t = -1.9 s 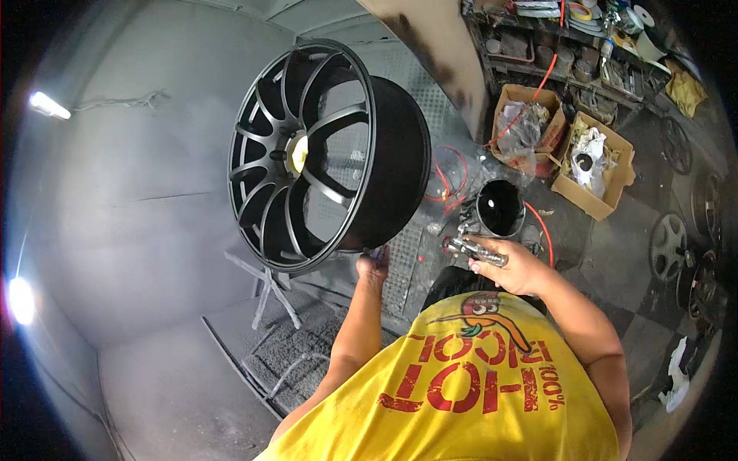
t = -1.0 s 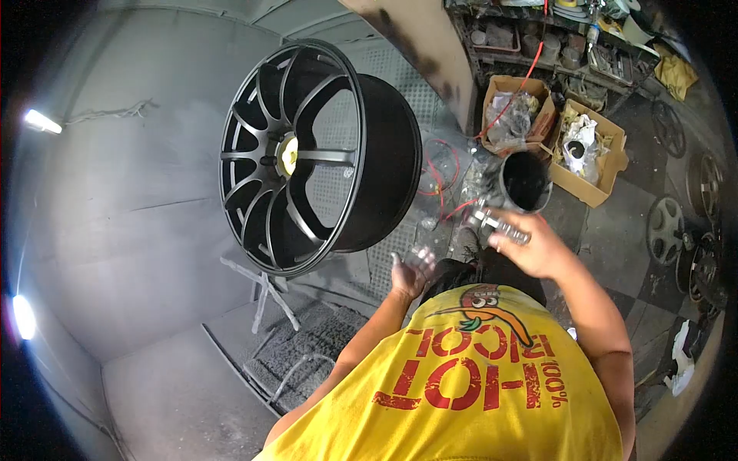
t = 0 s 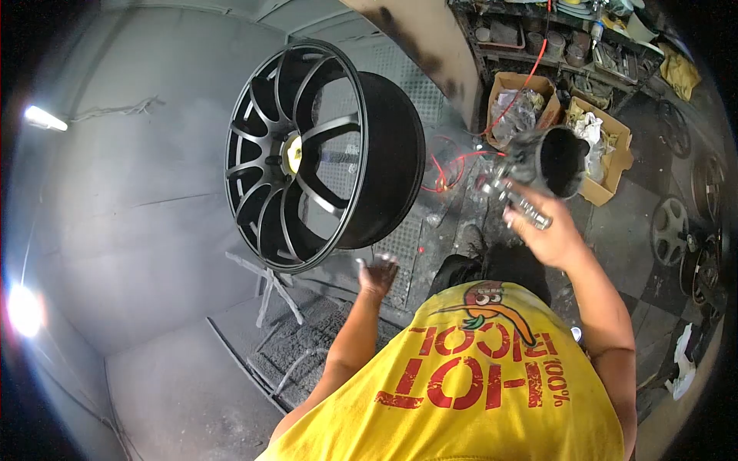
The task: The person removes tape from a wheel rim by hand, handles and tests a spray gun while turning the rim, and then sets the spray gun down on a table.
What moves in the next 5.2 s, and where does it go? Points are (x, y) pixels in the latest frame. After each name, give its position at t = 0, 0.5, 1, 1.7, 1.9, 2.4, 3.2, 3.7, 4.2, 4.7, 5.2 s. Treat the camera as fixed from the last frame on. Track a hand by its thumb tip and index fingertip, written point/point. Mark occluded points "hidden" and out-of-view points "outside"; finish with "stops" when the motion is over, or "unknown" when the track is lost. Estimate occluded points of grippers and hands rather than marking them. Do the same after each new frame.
black alloy wheel rim: (323, 156) (323, 156) (320, 162) (312, 172) (313, 171) (308, 180) (304, 193) (301, 199) (296, 207) (292, 215) (292, 212)
metal spray gun with paint cup: (521, 184) (532, 169) (503, 238) (490, 247) (523, 195) (485, 264) (496, 240) (458, 308) (452, 285) (480, 252) (475, 289)
left hand: (357, 259)/(383, 252) (384, 239)/(409, 228) (331, 268)/(357, 252) (387, 261)/(416, 254) (380, 247)/(407, 235) (330, 271)/(357, 256) (369, 272)/(395, 260) (328, 291)/(351, 275) (344, 301)/(367, 291) (349, 286)/(374, 274) (319, 300)/(343, 285)
right hand: (511, 218)/(506, 185) (521, 203)/(518, 175) (493, 277)/(484, 246) (483, 282)/(476, 256) (510, 224)/(510, 195) (475, 300)/(466, 268) (482, 268)/(482, 241) (449, 341)/(444, 312) (445, 318)/(445, 290) (466, 279)/(473, 250) (455, 314)/(460, 285)

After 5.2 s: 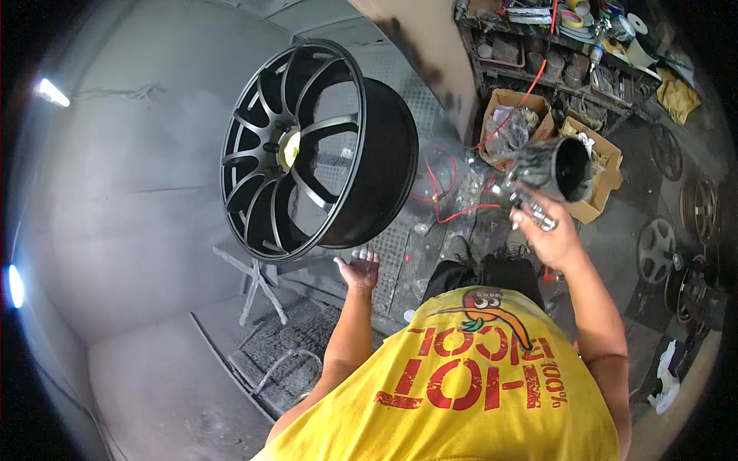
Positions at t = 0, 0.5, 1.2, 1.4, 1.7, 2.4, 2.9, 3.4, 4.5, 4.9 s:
black alloy wheel rim: (318, 151) (311, 146) (311, 146) (311, 146) (311, 146) (311, 146) (311, 146) (311, 146) (317, 200) (331, 194)
metal spray gun with paint cup: (533, 190) (521, 228) (481, 222) (468, 228) (454, 240) (441, 231) (416, 199) (421, 187) (428, 186) (426, 174)
left hand: (332, 259)/(359, 246) (434, 265)/(445, 263) (503, 221)/(459, 195) (486, 225)/(448, 208) (466, 234)/(430, 222) (447, 231)/(422, 221) (431, 244)/(425, 243) (374, 266)/(361, 268) (316, 258)/(287, 239) (334, 248)/(303, 232)
right hand: (516, 218)/(515, 193) (521, 268)/(502, 238) (491, 256)/(479, 241) (495, 255)/(484, 247) (490, 254)/(471, 248) (463, 234)/(450, 232) (429, 209)/(419, 204) (432, 196)/(419, 191) (439, 191)/(426, 189) (435, 185)/(425, 178)

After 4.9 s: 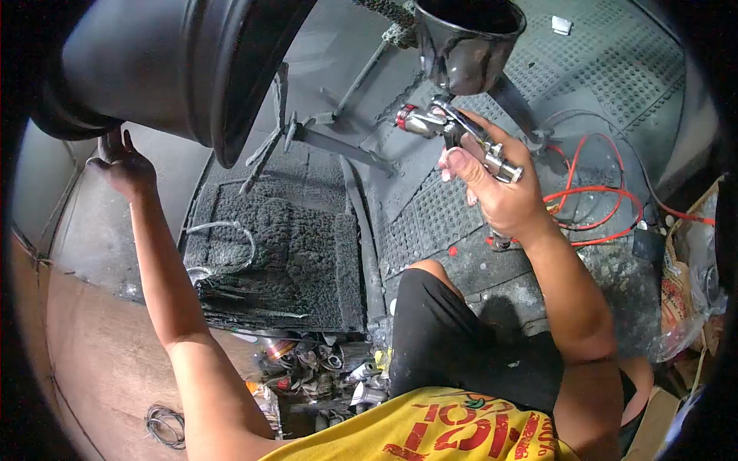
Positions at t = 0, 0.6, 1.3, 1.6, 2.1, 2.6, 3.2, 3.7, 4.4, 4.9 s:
black alloy wheel rim: (167, 67) (171, 63) (176, 49) (174, 48) (174, 41) (171, 48) (170, 55) (181, 58) (182, 55) (188, 59)
metal spray gun with paint cup: (452, 104) (455, 109) (460, 109) (464, 103) (440, 141) (454, 119) (450, 124) (416, 174) (451, 136) (465, 131)
left hand: (86, 168)/(104, 123) (39, 191)/(60, 125) (69, 142)/(70, 118) unknown
right hand: (452, 155)/(449, 116) (452, 156)/(446, 127) (462, 162)/(452, 129) (460, 155)/(464, 117) (448, 201)/(436, 163) (458, 180)/(458, 139) (450, 176)/(446, 144) (437, 227)/(419, 185) (450, 188)/(446, 148) (465, 175)/(460, 143)

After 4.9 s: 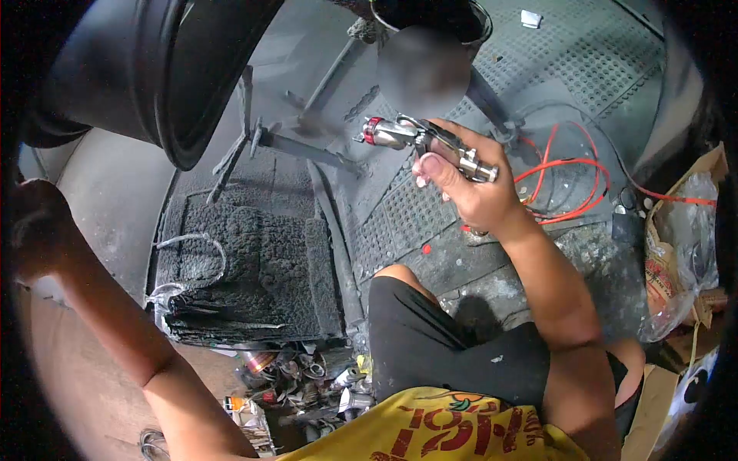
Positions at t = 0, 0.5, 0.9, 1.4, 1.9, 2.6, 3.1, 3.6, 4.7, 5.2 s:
black alloy wheel rim: (144, 69) (153, 63) (211, 14) outside outside (136, 35) (125, 47) (135, 58) (139, 60) (145, 60)
metal spray gun with paint cup: (421, 118) (474, 86) hidden hidden hidden hidden (519, 143) (469, 135) (453, 130) (476, 108)
right hand: (423, 163)/(417, 130) (457, 155)/(463, 97) unknown

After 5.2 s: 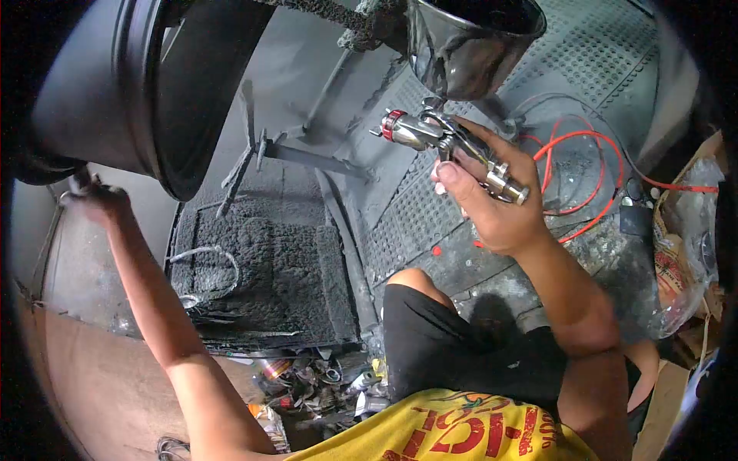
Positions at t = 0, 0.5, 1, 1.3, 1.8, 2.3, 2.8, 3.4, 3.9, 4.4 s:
black alloy wheel rim: (138, 92) (142, 94) (146, 70) (147, 64) (152, 50) (148, 38) (128, 61) (134, 84) (133, 88) (167, 47)
metal spray gun with paint cup: (447, 115) (409, 166) (497, 93) (577, 58) (657, 59) hidden hidden (482, 161) (405, 130) (437, 99)
right hand: (441, 172)/(439, 132) (424, 223)/(407, 179) (479, 145)/(481, 106) (550, 91)/(558, 56) (633, 81)/(634, 48) unknown

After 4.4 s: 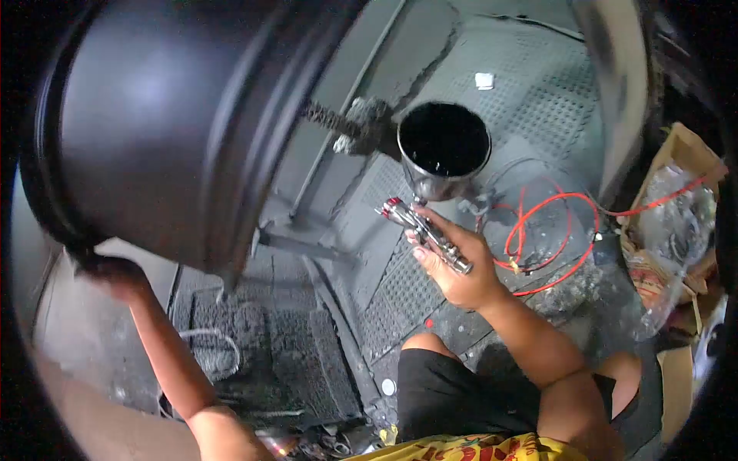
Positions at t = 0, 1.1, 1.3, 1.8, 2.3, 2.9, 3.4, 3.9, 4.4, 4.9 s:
black alloy wheel rim: (179, 133) (250, 86) stops
metal spray gun with paint cup: (429, 210) hidden (98, 430) hidden hidden outside outside (143, 382) (157, 394) (150, 394)
left hand: (92, 252)/(77, 245) (112, 444)/(99, 401) (102, 446)/(90, 378) unknown

